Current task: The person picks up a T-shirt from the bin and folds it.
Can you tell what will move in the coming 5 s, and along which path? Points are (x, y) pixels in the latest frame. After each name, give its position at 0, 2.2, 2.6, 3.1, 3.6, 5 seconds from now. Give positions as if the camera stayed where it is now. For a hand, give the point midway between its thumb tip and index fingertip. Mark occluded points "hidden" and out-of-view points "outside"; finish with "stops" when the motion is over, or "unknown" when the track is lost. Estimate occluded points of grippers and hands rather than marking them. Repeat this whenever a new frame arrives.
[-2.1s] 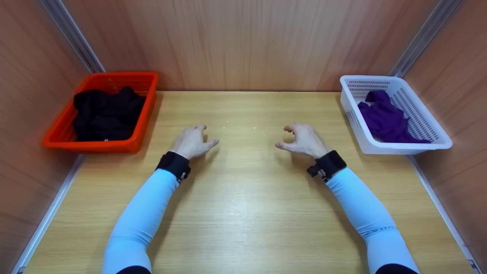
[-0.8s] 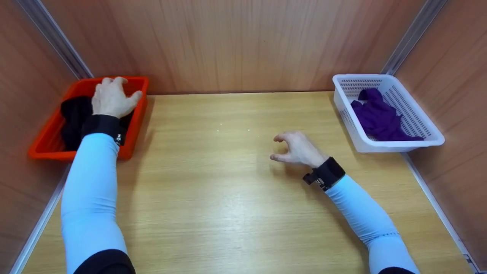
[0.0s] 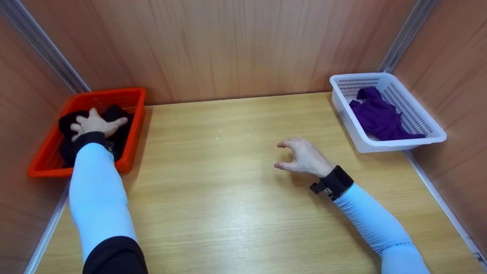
black T-shirt: (96, 131) (105, 125) (102, 101) (115, 79) (135, 59) (190, 127)
left hand: (104, 113) (96, 129) (89, 106) (100, 77) (120, 58) (205, 126)
right hand: (273, 157) (282, 163) (279, 162) (278, 162) (276, 163) (268, 168)

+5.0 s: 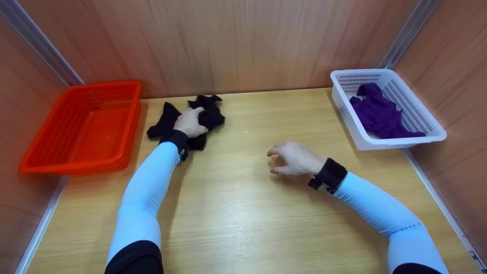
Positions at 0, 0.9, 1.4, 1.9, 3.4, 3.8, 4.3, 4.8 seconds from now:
black T-shirt: (187, 122) (224, 124) (228, 125) (228, 128) (227, 114) (235, 111) (239, 131) (209, 103)
left hand: (203, 121) (212, 134) (195, 115) (192, 112) (205, 97) (166, 86) (179, 124) (154, 81)
right hand: (266, 164) (242, 143) (256, 135) (265, 139) (250, 77) (285, 74) (285, 136) unknown

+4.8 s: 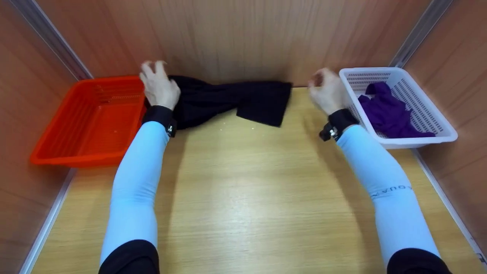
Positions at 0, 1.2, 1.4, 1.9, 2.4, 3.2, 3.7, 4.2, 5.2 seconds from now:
black T-shirt: (217, 98) (245, 109) (248, 109) (246, 113) (246, 117) (242, 114) (242, 143) (246, 151) (242, 157)
left hand: (163, 76) (176, 110) (194, 106) (166, 94) (213, 120) (177, 109) (197, 141) (197, 154) (198, 163)

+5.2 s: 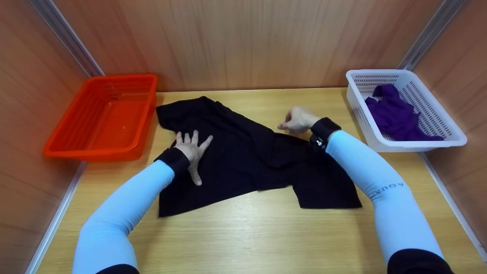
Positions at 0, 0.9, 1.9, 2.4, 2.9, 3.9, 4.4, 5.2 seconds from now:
black T-shirt: (247, 157) (254, 145) (254, 148) (253, 149) (253, 153) stops
left hand: (203, 161) (202, 161) (205, 150) (205, 150) (203, 157) unknown
right hand: (278, 132) (298, 73) (310, 118) (304, 116) (311, 145) unknown

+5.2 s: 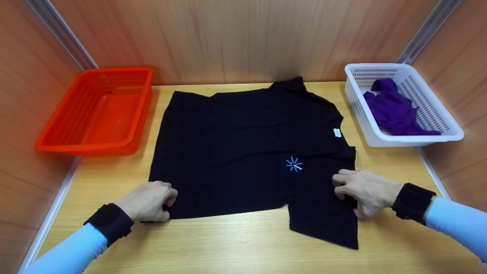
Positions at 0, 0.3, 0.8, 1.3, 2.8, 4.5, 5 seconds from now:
left hand: (163, 212) (162, 218) (166, 200) unknown
right hand: (347, 207) (350, 219) (336, 191) unknown

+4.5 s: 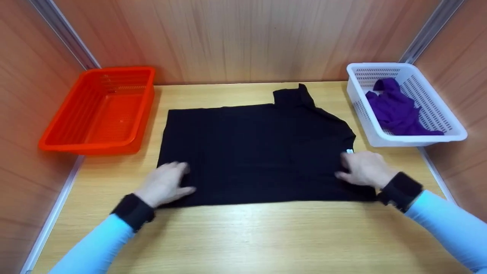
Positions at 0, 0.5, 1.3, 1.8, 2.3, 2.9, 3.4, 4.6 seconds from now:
black T-shirt: (257, 154) (257, 154) (257, 154) (257, 154) (256, 153) (254, 153) (254, 152) (260, 167)
left hand: (192, 181) (251, 194) (183, 165) (189, 122) (179, 114) (178, 115) (180, 113) (160, 166)
right hand: (331, 170) (297, 170) (326, 160) (309, 112) (328, 98) (306, 105) (307, 91) (346, 150)

